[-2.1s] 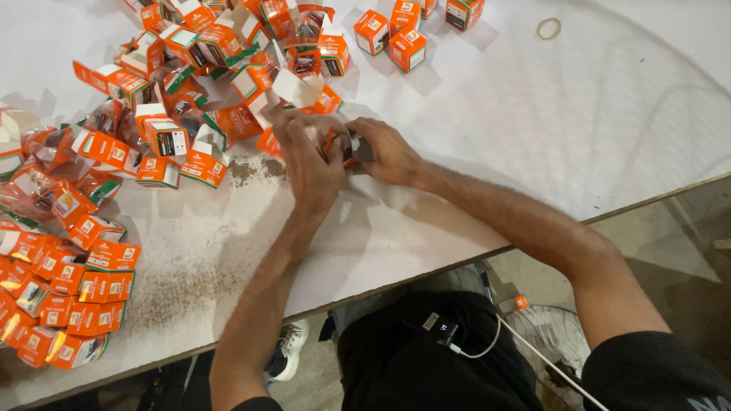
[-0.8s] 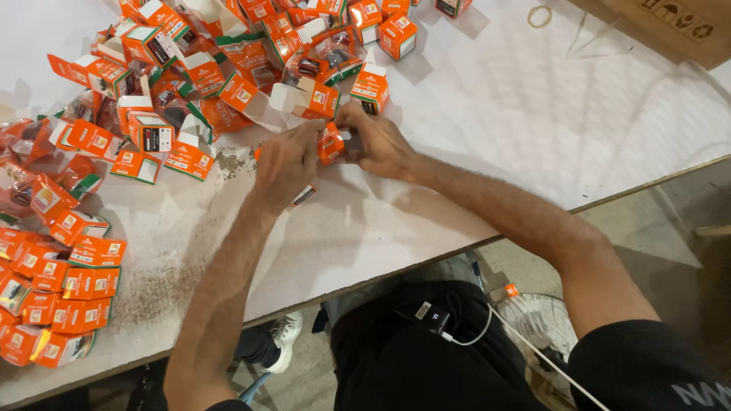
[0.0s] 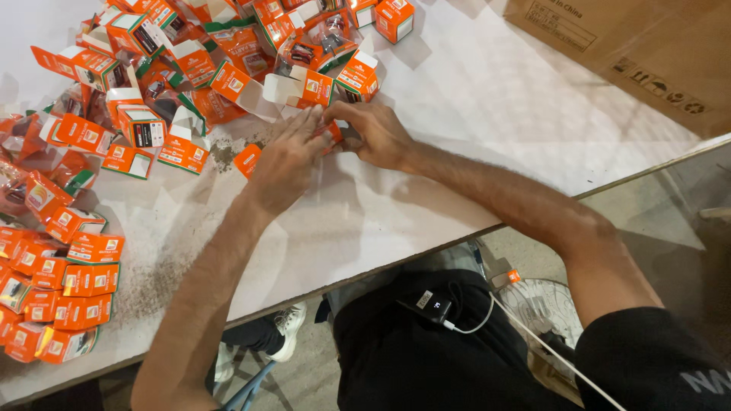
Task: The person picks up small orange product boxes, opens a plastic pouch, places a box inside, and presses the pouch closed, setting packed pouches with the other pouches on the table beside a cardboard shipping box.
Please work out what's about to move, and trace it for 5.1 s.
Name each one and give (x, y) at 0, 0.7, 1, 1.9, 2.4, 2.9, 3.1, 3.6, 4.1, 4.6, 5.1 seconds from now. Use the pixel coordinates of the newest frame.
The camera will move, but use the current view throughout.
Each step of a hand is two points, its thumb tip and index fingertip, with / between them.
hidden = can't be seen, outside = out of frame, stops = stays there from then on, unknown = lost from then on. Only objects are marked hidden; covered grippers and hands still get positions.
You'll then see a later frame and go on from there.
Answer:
small orange product box: (331, 134) outside outside outside outside outside hidden hidden hidden hidden hidden
small orange product box: (358, 78) (385, 56) (396, 85) (365, 124) (356, 128) (345, 135) (343, 132) (351, 127) (347, 127) (344, 130) (347, 135)
small orange product box: (305, 88) (305, 88) (211, 90) (160, 115) stops
orange and clear plastic pouch: (299, 53) (299, 53) (293, 66) (351, 118) (348, 127) hidden hidden hidden hidden hidden hidden
left hand: (319, 150)/(330, 134) (386, 85)/(369, 52) (302, 111)/(293, 82) (340, 132)/(339, 115) (351, 122)/(343, 105) (341, 121)/(339, 102) (336, 126)/(338, 110) (346, 145)/(344, 123) (335, 139)/(332, 121) (328, 130)/(324, 127) (331, 134)/(339, 115)
right hand: (334, 148)/(330, 118) (398, 97)/(413, 43) (382, 116)/(394, 75) (357, 152)/(352, 117) (356, 153)/(347, 108) (355, 148)/(345, 109) (355, 149)/(343, 114) (349, 147)/(367, 110) (351, 151)/(360, 109) (352, 154)/(359, 111) (360, 153)/(344, 121)

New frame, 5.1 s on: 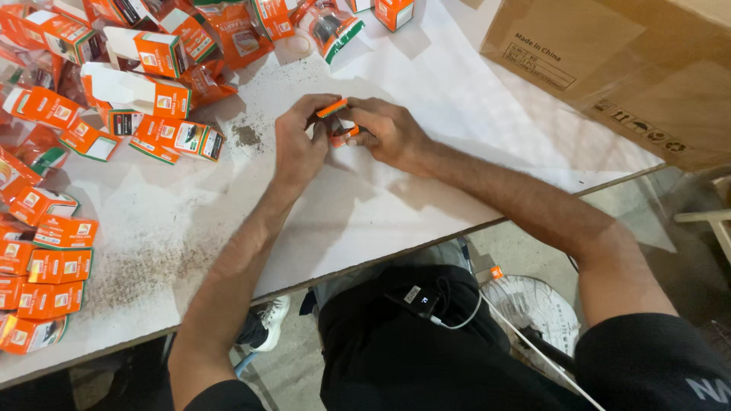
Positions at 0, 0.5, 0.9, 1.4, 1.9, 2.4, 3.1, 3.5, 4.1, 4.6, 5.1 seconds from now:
small orange product box: (342, 123) (346, 119) (347, 122) (338, 125) outside stops
small orange product box: (140, 92) (140, 92) (140, 92) (140, 92) (316, 113) (377, 83) (348, 105) (354, 104) (351, 103) (344, 111) (343, 112)
orange and clear plastic pouch: (332, 30) (332, 30) (332, 30) (332, 30) (332, 30) (332, 40) (347, 110) (340, 99) (341, 101) hidden hidden
left hand: (324, 121)/(333, 102) (341, 129)/(339, 116) (337, 144)/(340, 134) (303, 146)/(288, 114) (305, 119)/(314, 104) (331, 63)/(338, 39) (353, 129)/(345, 100) (350, 109)/(343, 92) (342, 97)/(338, 89) (333, 104)/(337, 99) (324, 102)/(325, 92)
right hand: (353, 143)/(338, 109) (343, 144)/(361, 110) (345, 146)/(357, 111) (359, 139)/(350, 130) (352, 117)/(366, 41) (377, 113)/(377, 72) (351, 138)/(345, 95) (346, 136)/(350, 92) (347, 135)/(348, 83) (355, 131)/(342, 94) (354, 132)/(341, 99)

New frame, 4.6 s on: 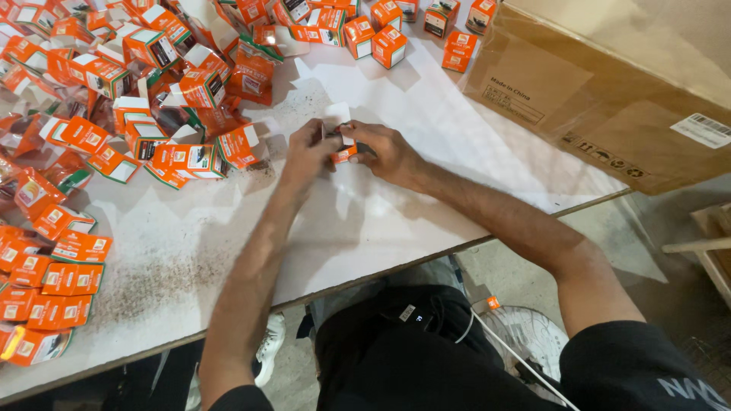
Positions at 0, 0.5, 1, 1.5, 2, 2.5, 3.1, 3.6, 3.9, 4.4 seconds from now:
small orange product box: (344, 144) (344, 144) (349, 142) (344, 141) (389, 41) stops
small orange product box: (242, 146) (242, 146) (242, 146) (242, 146) (350, 116) (343, 135) stops
orange and clear plastic pouch: (252, 74) (252, 74) (252, 74) (252, 74) (252, 74) (289, 104) (334, 133) hidden hidden hidden
left hand: (334, 137)/(338, 133) (326, 136)/(327, 128) (342, 158)/(342, 138) (328, 173)/(325, 140) (326, 118)/(320, 80) (294, 119)/(286, 96) (346, 142)/(335, 131) (331, 132)/(335, 123) (322, 129)/(330, 126) (341, 151)/(339, 133)
right hand: (354, 162)/(343, 129) (352, 163)/(341, 133) (349, 161)/(361, 131) (359, 147)/(350, 127) (350, 152)/(353, 103) (351, 158)/(345, 116) (352, 161)/(347, 117) (357, 158)/(344, 123) (354, 157)/(341, 129) (355, 153)/(353, 125)

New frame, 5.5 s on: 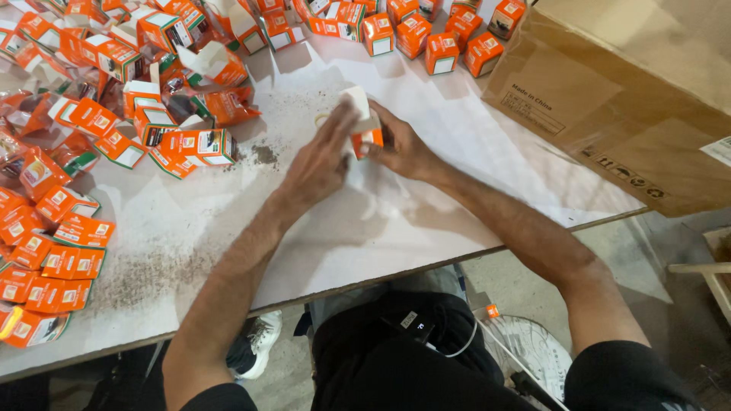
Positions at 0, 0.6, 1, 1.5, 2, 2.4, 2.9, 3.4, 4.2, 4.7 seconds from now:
orange and clear plastic pouch: (227, 107) (333, 124) (356, 125) (351, 125) hidden hidden hidden hidden hidden hidden
left hand: (335, 156)/(335, 105) (334, 132)/(320, 110) (360, 143)/(359, 130) (357, 121)/(340, 115) (345, 123)/(349, 123) (349, 113)/(347, 109) (356, 138)/(355, 126) (353, 147)/(357, 139) (348, 150)/(356, 131) (343, 145)/(337, 117)
right hand: (361, 150)/(363, 100) (362, 162)/(365, 121) (359, 164)/(363, 122) (366, 158)/(366, 107) (370, 149)/(359, 115) (370, 145)/(361, 117) (364, 148)/(369, 106) (363, 150)/(365, 105) stops

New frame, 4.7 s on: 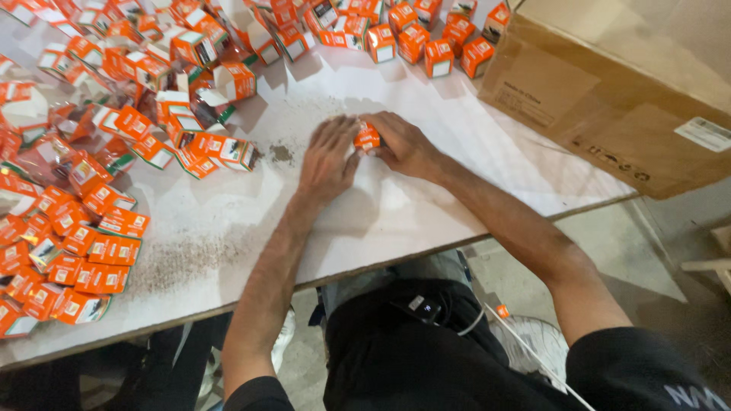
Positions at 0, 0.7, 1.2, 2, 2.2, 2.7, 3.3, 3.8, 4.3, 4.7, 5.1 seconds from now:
small orange product box: (232, 82) (352, 134) (354, 140) (358, 137) (350, 140) (345, 142) (347, 139) (383, 82) hidden hidden hidden
small orange product box: (224, 150) (224, 150) (224, 150) (224, 150) (224, 150) (224, 150) (224, 150) (245, 103) (353, 117) (345, 133) (342, 135)
orange and clear plastic pouch: (210, 111) (207, 97) (312, 102) (344, 129) (340, 132) hidden hidden hidden hidden hidden hidden
orange and clear plastic pouch: hidden (237, 60) (237, 60) (237, 60) (237, 60) (237, 60) (237, 60) (237, 60) (237, 60) (273, 110) (311, 115)
left hand: (352, 146)/(346, 119) (250, 103)/(222, 75) (311, 123)/(305, 104) (346, 129)/(335, 115) (340, 133)/(335, 126) (331, 131)/(335, 128) (343, 147)/(344, 138) (271, 140)/(252, 109) (292, 82)/(289, 70) (270, 117)/(271, 110) (325, 132)/(315, 106)
right hand: (373, 144)/(367, 108) (345, 149)/(350, 105) (349, 159)/(349, 126) (346, 157)/(352, 121) (349, 156)/(353, 118) (357, 158)/(348, 130) (349, 156)/(356, 125) (370, 120)/(373, 93) (346, 152)/(353, 110) (341, 160)/(345, 126) (344, 158)/(347, 124)

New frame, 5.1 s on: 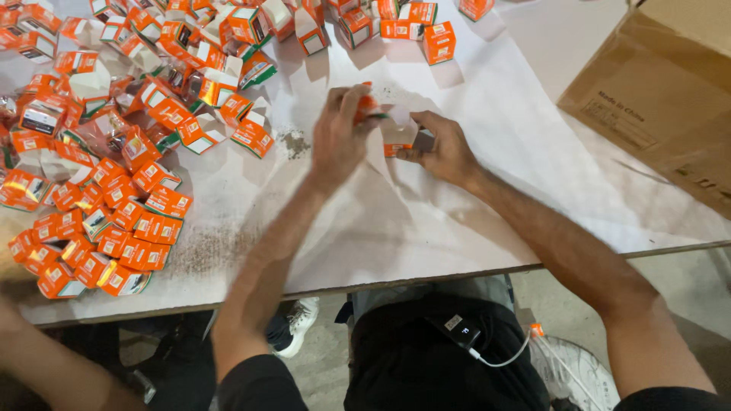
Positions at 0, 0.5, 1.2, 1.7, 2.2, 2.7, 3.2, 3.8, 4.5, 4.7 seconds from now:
small orange product box: (403, 137) (423, 137) (403, 139) (402, 139) (407, 135) (400, 132) (494, 45) stops
small orange product box: (439, 42) (439, 42) (439, 42) (439, 42) (439, 42) (439, 42) (430, 11) (398, 102) (401, 102) (391, 113)
orange and clear plastic pouch: (369, 110) (400, 124) hidden hidden hidden hidden hidden hidden hidden hidden
orange and clear plastic pouch: (256, 70) (256, 70) (256, 70) (256, 70) (256, 70) (256, 70) (256, 70) (256, 70) (270, 71) (317, 85)
left hand: (378, 126)/(371, 97) (402, 140)/(402, 128) (390, 125)/(391, 123) (388, 130)/(389, 121) (394, 147)/(398, 131) (381, 151)/(391, 135) (431, 41)/outside (376, 115)/(392, 72) (285, 82)/(268, 63) (317, 97)/(311, 77)
right hand: (394, 156)/(403, 118) (396, 160)/(402, 122) (403, 155)/(400, 126) (403, 157)/(401, 130) (396, 154)/(412, 125) (388, 155)/(393, 108) (450, 75)/(482, 25) (400, 111)/(404, 87) (390, 129)/(404, 95) (394, 141)/(396, 100)

